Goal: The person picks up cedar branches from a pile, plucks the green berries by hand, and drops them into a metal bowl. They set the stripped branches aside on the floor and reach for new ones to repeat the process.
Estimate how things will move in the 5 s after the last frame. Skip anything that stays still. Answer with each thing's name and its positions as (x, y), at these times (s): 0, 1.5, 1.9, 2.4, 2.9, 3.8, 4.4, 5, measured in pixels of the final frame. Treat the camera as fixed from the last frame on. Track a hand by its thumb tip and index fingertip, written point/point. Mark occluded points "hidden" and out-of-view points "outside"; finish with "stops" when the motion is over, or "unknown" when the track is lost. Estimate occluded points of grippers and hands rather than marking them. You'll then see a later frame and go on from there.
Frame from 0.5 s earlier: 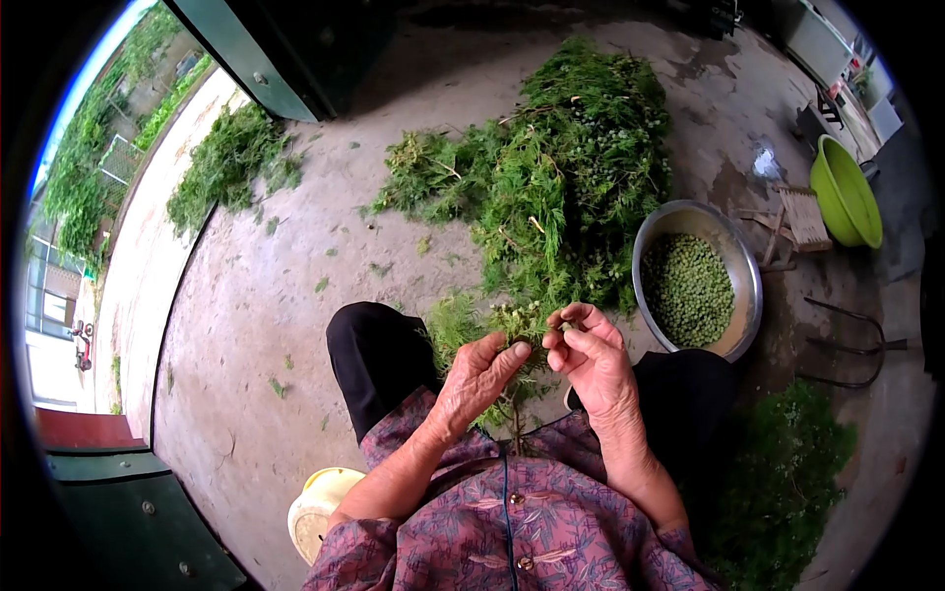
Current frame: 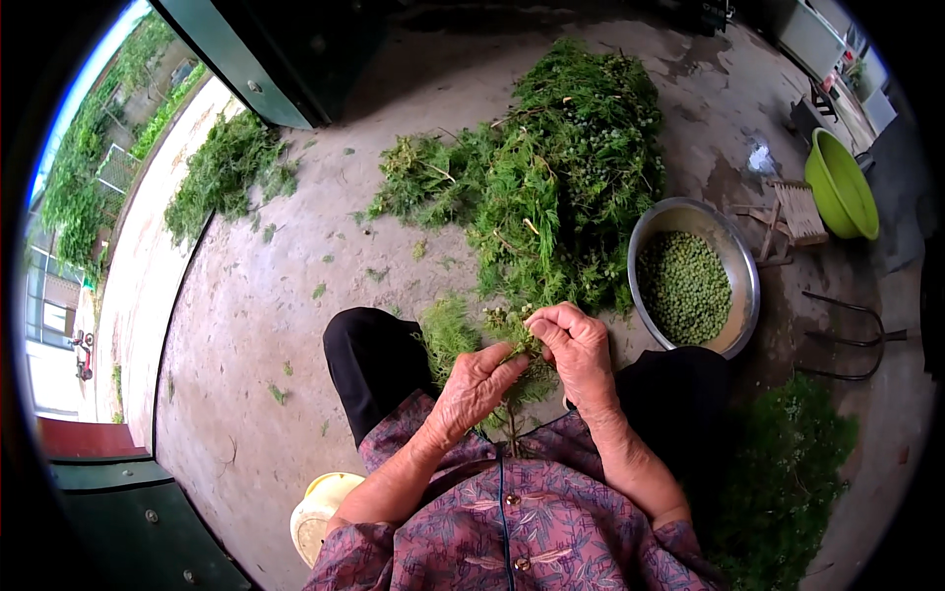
left hand: (523, 360)/(514, 369) (506, 344)/(509, 351) (508, 349)/(509, 351) (514, 358)/(505, 365) (510, 352)/(511, 357) (510, 378)/(494, 395) (501, 343)/(505, 345) (515, 361)/(516, 349)
right hand: (534, 323)/(531, 319) (533, 350)/(527, 340) (530, 354)/(523, 346) (516, 349)/(511, 328) (585, 306)/(580, 307) (526, 353)/(518, 361) (512, 376)/(504, 379) (546, 327)/(551, 318)

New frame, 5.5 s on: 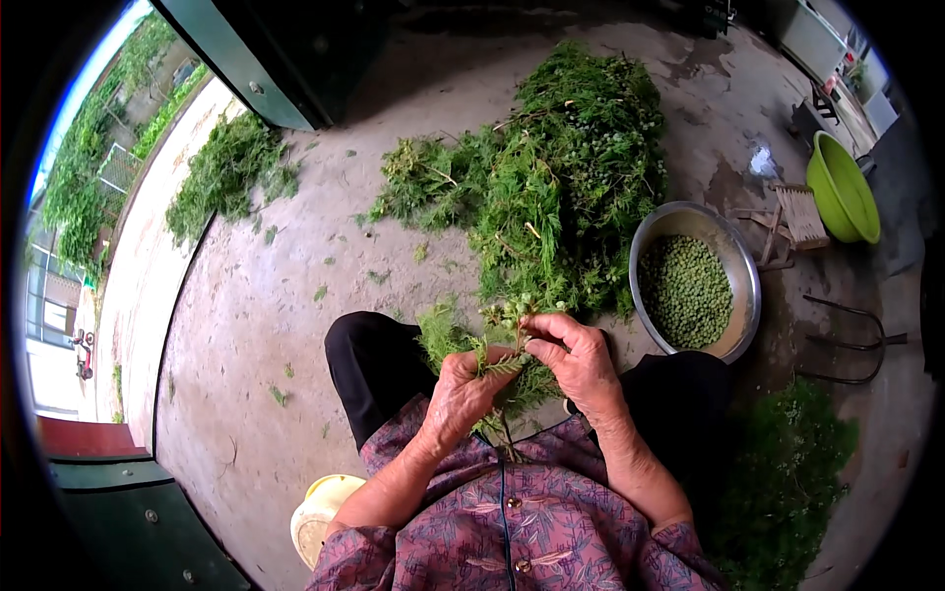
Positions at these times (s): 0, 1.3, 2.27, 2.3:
left hand: (517, 368)/(518, 363) (494, 348)/(497, 342) (490, 336)/(495, 340) (487, 336)/(492, 339)
right hand: (529, 341)/(527, 331) (604, 342)/(593, 330) (595, 328)/(591, 318) (596, 334)/(591, 323)

